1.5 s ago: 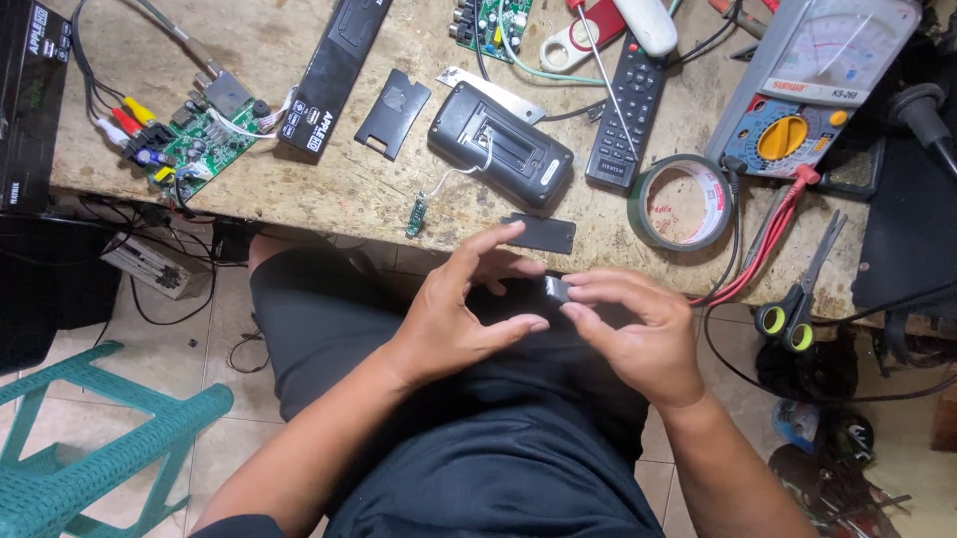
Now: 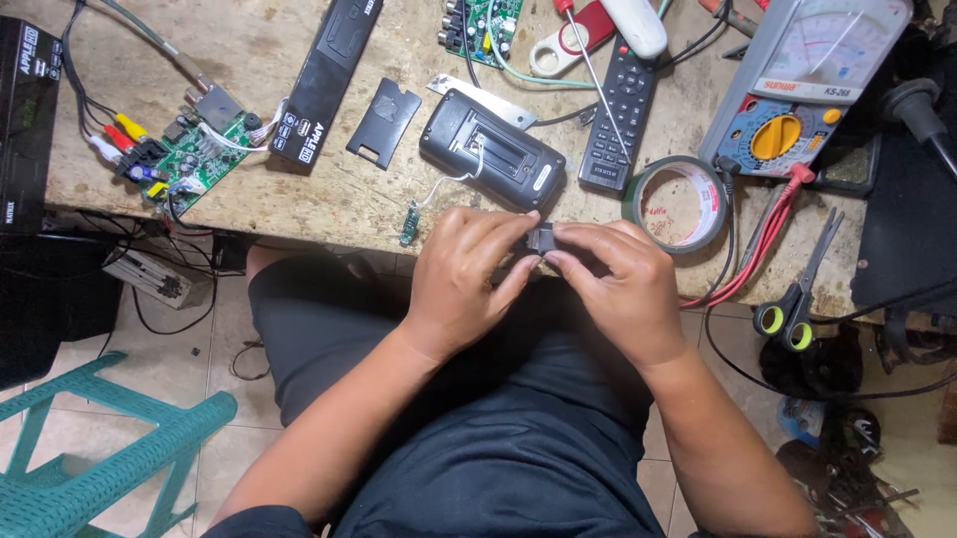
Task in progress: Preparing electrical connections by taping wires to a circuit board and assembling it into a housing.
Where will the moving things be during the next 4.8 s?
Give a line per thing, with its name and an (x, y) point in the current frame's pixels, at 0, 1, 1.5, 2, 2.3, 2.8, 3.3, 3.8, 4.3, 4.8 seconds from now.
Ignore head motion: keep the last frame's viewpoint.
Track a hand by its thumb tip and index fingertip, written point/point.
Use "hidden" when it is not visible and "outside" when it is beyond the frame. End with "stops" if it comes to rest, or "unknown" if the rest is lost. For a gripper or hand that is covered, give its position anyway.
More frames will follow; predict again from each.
right hand: (550, 250)/(553, 233) (552, 262)/(560, 235) (561, 262)/(573, 203) (560, 263)/(573, 209) (561, 263)/(570, 218) (563, 261)/(571, 224) (560, 256)/(557, 237) (560, 256)/(557, 241) (557, 251)/(555, 233) (555, 252)/(554, 233)

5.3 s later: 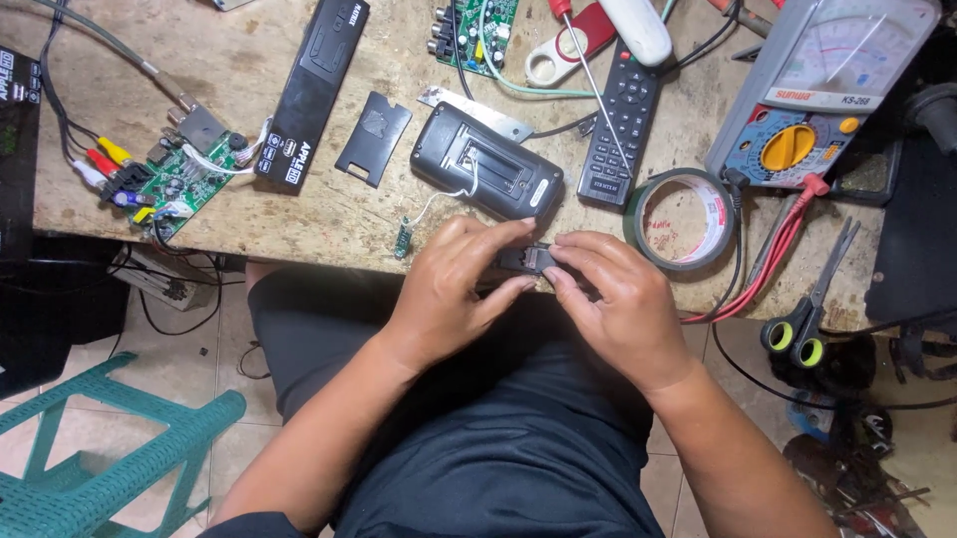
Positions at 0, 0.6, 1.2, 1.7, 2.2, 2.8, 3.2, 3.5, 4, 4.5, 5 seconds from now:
small green circuit board with white wires: (402, 239) (402, 239) (402, 239) (402, 239) (402, 239) (402, 239) (403, 242) (447, 266) (438, 270) (388, 238) (376, 228)
left hand: (531, 281)/(532, 226) (513, 269)/(504, 227) (512, 272)/(503, 231) (512, 277)/(504, 237) (417, 266)/(394, 250) (423, 251)/(383, 202) (422, 249)/(414, 217) (451, 279)/(447, 250) (445, 286)/(439, 256) (396, 250)/(386, 230) (382, 245)/(377, 219)
right hand: (550, 271)/(550, 253) (550, 272)/(548, 251) (538, 271)/(538, 258) (534, 295)/(526, 266) (530, 301)/(533, 262) (532, 298)/(534, 261) (543, 292)/(546, 260) (543, 286)/(543, 261) (543, 284)/(547, 254) (545, 283)/(563, 243) (538, 286)/(559, 253)

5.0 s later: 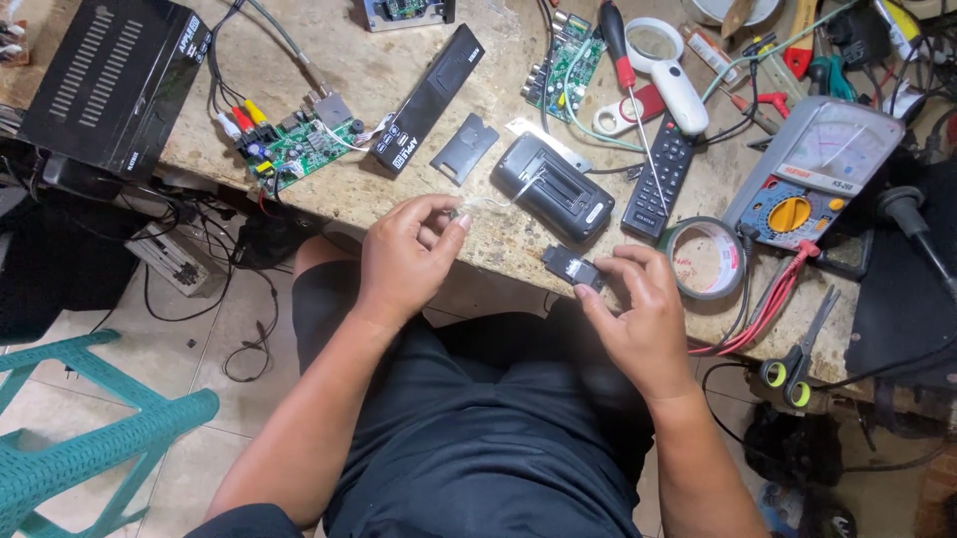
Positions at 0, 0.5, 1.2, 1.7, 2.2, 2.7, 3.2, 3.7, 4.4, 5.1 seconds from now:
flat black rectangular battery: (573, 267) (599, 268) (566, 167) (556, 171) (554, 169) stops
small green circuit board with white wires: (452, 215) (477, 246) hidden hidden (507, 253) (507, 253) (507, 253) (507, 253) (506, 228) (505, 202)
left hand: (457, 227)/(456, 207) (497, 255)/(482, 220) (559, 235)/(563, 199) (560, 243)/(559, 207) (456, 166)/(470, 129) (467, 182)/(456, 127) (472, 180)/(450, 121) (467, 191)/(460, 154) (534, 203)/(534, 197) (529, 175)/(537, 169)
right hand: (578, 289)/(600, 263) (604, 285)/(621, 272) (583, 177)/(586, 168) (583, 194)/(572, 196) (590, 183)/(578, 189) (585, 192)/(573, 193) (591, 193)/(571, 189) (597, 192)/(573, 187) (601, 188)/(574, 185) (601, 181)/(573, 179)

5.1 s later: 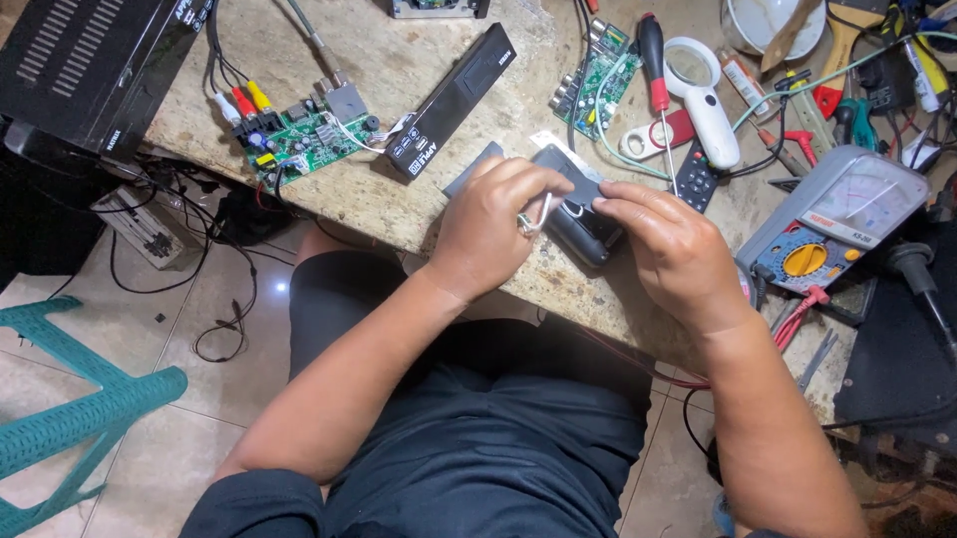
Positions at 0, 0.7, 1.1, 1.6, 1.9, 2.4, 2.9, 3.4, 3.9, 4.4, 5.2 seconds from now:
small green circuit board with white wires: (525, 224) (533, 247) (532, 250) (527, 239) (530, 242) (526, 242) (519, 237) (518, 234) (516, 234) (515, 229) (518, 213)
left hand: (553, 198)/(563, 193) (554, 205)/(556, 219) (550, 195)/(557, 213) (551, 198)/(558, 205) (554, 197)/(558, 210) (554, 199)/(553, 211) (556, 206)/(555, 202) (556, 205)/(555, 198) (555, 205)/(552, 200) (548, 223)/(552, 179) (522, 220)/(533, 188)
right hand: (627, 213)/(598, 207) (617, 222)/(593, 215) (619, 222)/(592, 215) (617, 226)/(588, 219) (617, 225)/(590, 218) (607, 236)/(590, 219) (602, 241)/(587, 223) (602, 238)/(592, 223) (600, 240)/(587, 224) (598, 243)/(586, 218) (564, 247)/(588, 211)

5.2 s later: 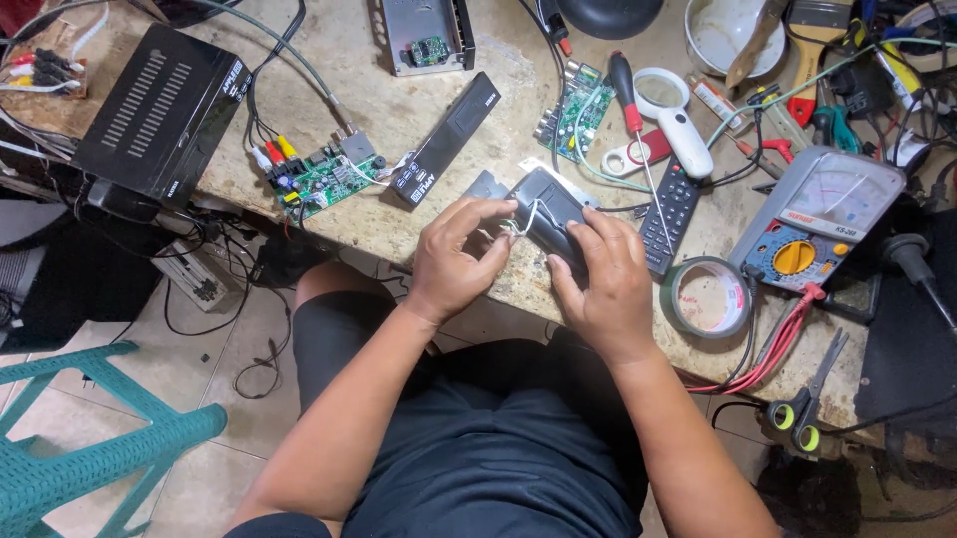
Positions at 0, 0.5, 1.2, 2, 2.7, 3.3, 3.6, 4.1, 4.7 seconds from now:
small green circuit board with white wires: (505, 227) (498, 218) (504, 224) (519, 269) (530, 265) (530, 253) stops
left hand: (510, 234)/(515, 204) (506, 220)/(507, 197) (515, 237)/(520, 207) (512, 256)/(533, 241) (516, 256)/(535, 237) (509, 250)/(525, 229) (512, 249)/(525, 224) (516, 239)/(528, 218) (515, 239)/(526, 218)

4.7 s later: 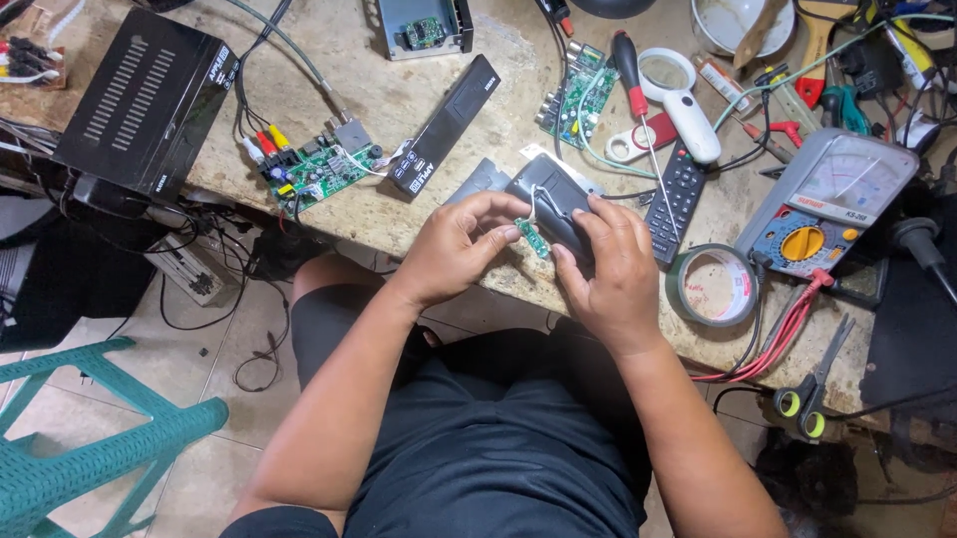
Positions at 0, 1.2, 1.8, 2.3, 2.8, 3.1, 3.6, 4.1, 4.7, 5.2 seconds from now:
small green circuit board with white wires: (534, 238) (522, 266) (525, 264) (524, 256) (525, 254) (523, 255) stops
left hand: (519, 229)/(530, 208) (509, 245)/(525, 234) (512, 245)/(526, 235) (508, 238)/(523, 227) (507, 235)/(518, 215) (507, 235)/(519, 214) (510, 233)/(520, 214) stops

